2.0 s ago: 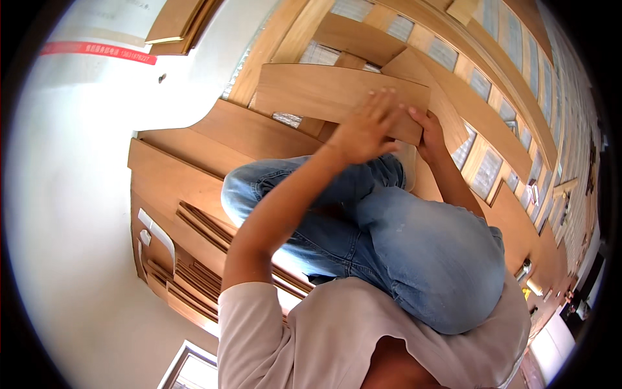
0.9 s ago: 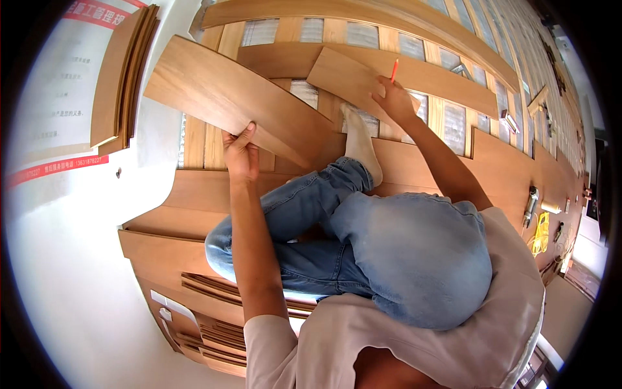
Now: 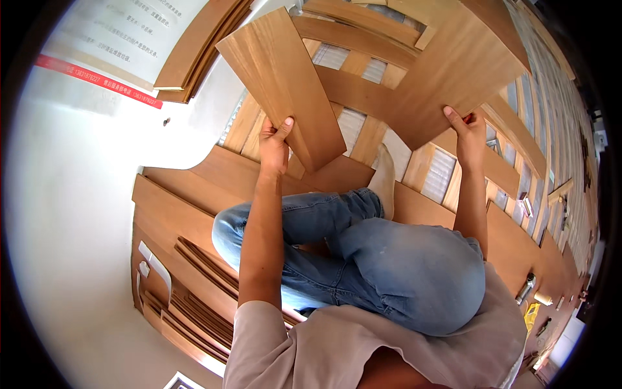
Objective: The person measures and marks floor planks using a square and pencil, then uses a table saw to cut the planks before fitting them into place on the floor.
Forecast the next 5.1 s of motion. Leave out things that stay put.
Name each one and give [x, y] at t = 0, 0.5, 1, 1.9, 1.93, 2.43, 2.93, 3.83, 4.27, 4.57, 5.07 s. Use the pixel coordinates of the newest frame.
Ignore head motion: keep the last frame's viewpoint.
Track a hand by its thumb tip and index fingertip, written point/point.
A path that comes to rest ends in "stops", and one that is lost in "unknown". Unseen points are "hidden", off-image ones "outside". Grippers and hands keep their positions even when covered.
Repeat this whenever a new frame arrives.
longer wooden floor plank: [285, 92] [288, 92] [305, 98] [278, 107] [281, 107] [286, 104] [282, 111] [290, 102] [289, 104] [288, 104] [284, 108]
shorter wooden floor plank: [452, 78] [404, 128] [390, 148] [320, 134] [318, 134] [312, 139] [307, 144] [314, 143] [312, 148] [311, 149] [313, 145]
red pencil: hidden hidden hidden [364, 119] [364, 120] [362, 126] [362, 134] [393, 127] [355, 142] [354, 141] [384, 114]
left hand: [291, 119]/[288, 108] [298, 127]/[292, 116] [313, 139]/[306, 129] [303, 168]/[302, 151] [307, 169]/[305, 152] [313, 160]/[304, 149] [313, 162]/[299, 150] [315, 158]/[302, 145] [315, 160]/[300, 144] [316, 159]/[302, 144] [314, 160]/[305, 149]
right hand: [446, 107]/[449, 106] [392, 151]/[396, 145] [366, 173]/[371, 168] [332, 147]/[343, 123] [331, 147]/[342, 124] [328, 151]/[336, 133] [327, 156]/[339, 139] [391, 131]/[381, 113] [351, 141]/[339, 130] [349, 139]/[336, 128] [382, 109]/[372, 101]

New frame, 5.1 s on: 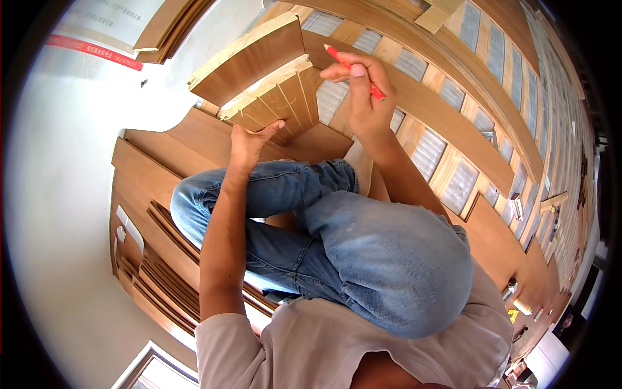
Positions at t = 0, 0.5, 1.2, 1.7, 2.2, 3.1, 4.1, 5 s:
longer wooden floor plank: [255, 68] [260, 67] [266, 55] [263, 56] [261, 57] [257, 62] [258, 65] [236, 30]
shorter wooden floor plank: [278, 105] [277, 107] [274, 97] [281, 83] [282, 86] [282, 87] [280, 107] [280, 94]
red pencil: [355, 72] [324, 92] [282, 117] [266, 124] [263, 127] [266, 127] [331, 100] [339, 87]
left hand: [282, 123]/[274, 111] [283, 121]/[274, 108] [285, 121]/[272, 101] [280, 119]/[272, 102] [276, 120]/[272, 110] [276, 122]/[275, 114] [284, 123]/[271, 106] [280, 112]/[270, 93]
right hand: [352, 65]/[341, 57] [320, 87]/[307, 78] [273, 115]/[262, 106] [259, 121]/[253, 107] [254, 125]/[249, 114] [259, 122]/[251, 111] [332, 91]/[320, 77] [312, 102]/[323, 76]

